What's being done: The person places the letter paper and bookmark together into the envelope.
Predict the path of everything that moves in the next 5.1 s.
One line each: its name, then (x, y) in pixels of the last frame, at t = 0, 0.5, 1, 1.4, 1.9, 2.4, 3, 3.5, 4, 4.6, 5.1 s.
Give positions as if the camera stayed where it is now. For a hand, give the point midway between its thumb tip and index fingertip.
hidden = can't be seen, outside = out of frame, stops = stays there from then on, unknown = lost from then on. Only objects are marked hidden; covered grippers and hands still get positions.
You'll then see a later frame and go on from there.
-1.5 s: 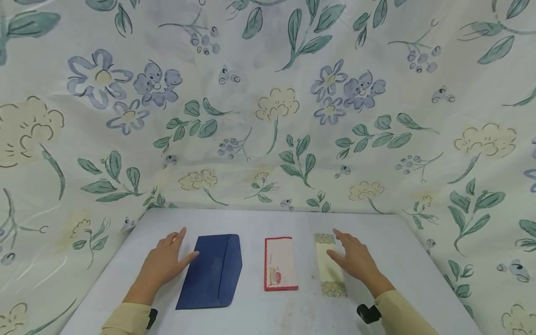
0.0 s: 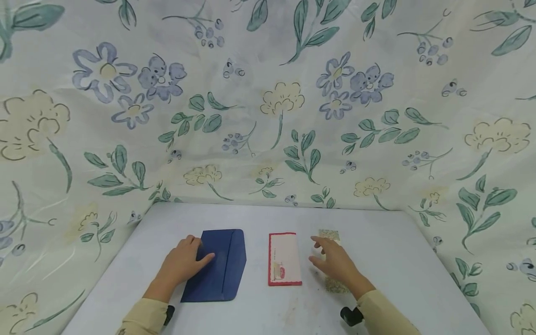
right hand: (296, 247) (290, 249) (285, 250) (281, 251) (277, 251) (272, 252) (266, 257) (263, 257) (261, 257) (258, 258) (253, 259)

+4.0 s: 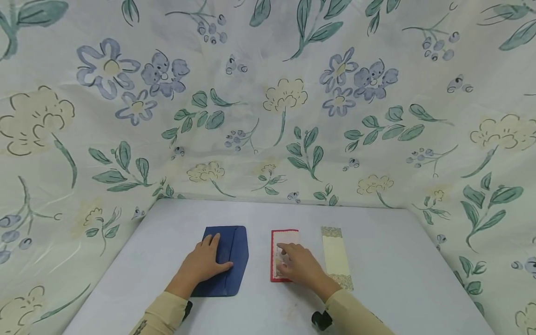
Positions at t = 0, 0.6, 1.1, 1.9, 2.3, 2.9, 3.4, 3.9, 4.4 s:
blue envelope: (219, 262) (221, 261) (224, 261) (229, 261) (232, 261) stops
left hand: (213, 248) (214, 247) (216, 247) (221, 247) (223, 246) (223, 246) (224, 248) (236, 257) (234, 257)
right hand: (264, 254) (261, 255) (255, 255) (249, 254) (246, 253) (242, 252) stops

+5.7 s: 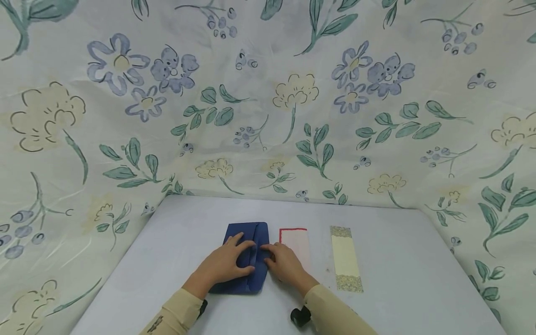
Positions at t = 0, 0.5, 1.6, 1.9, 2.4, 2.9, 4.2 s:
right hand: (250, 253) (251, 253) (252, 252) (253, 252) (253, 251) (253, 250) (264, 244)

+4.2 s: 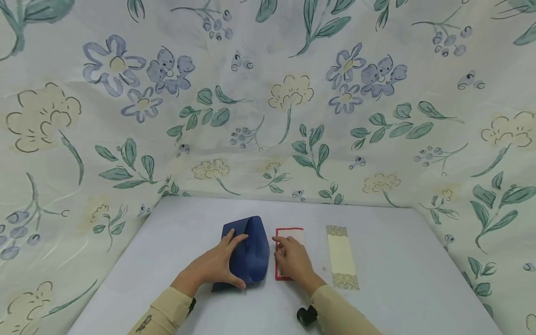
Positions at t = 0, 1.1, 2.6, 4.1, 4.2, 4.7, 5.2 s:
right hand: (260, 244) (273, 242) (284, 241) (287, 239) stops

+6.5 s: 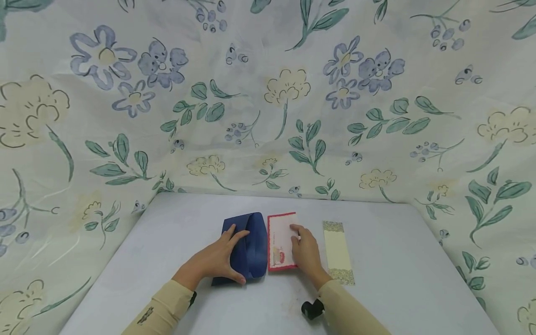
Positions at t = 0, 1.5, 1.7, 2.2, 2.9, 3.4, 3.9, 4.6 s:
red-bordered letter paper: (283, 242) (269, 244) (266, 244) (263, 245) (258, 245) (259, 245) (253, 246) (253, 246)
right hand: (278, 230) (263, 232) (261, 233) (258, 230) (254, 232) (255, 235) (246, 238) (249, 233)

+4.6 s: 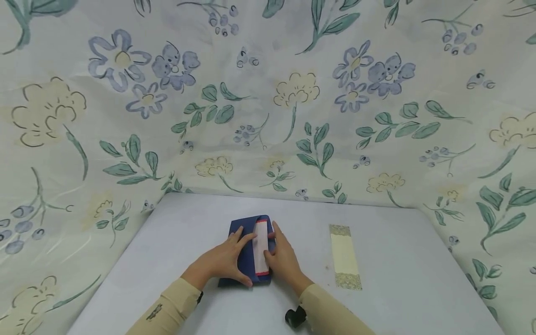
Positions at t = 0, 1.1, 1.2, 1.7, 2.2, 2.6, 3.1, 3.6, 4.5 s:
blue envelope: (247, 251) (246, 251) (246, 251) (247, 252) (249, 251) (250, 251) (252, 250) (256, 250) (260, 250)
right hand: (255, 234) (250, 236) (249, 236) (254, 235) (263, 233) (274, 231) (280, 232) (286, 235) (299, 236)

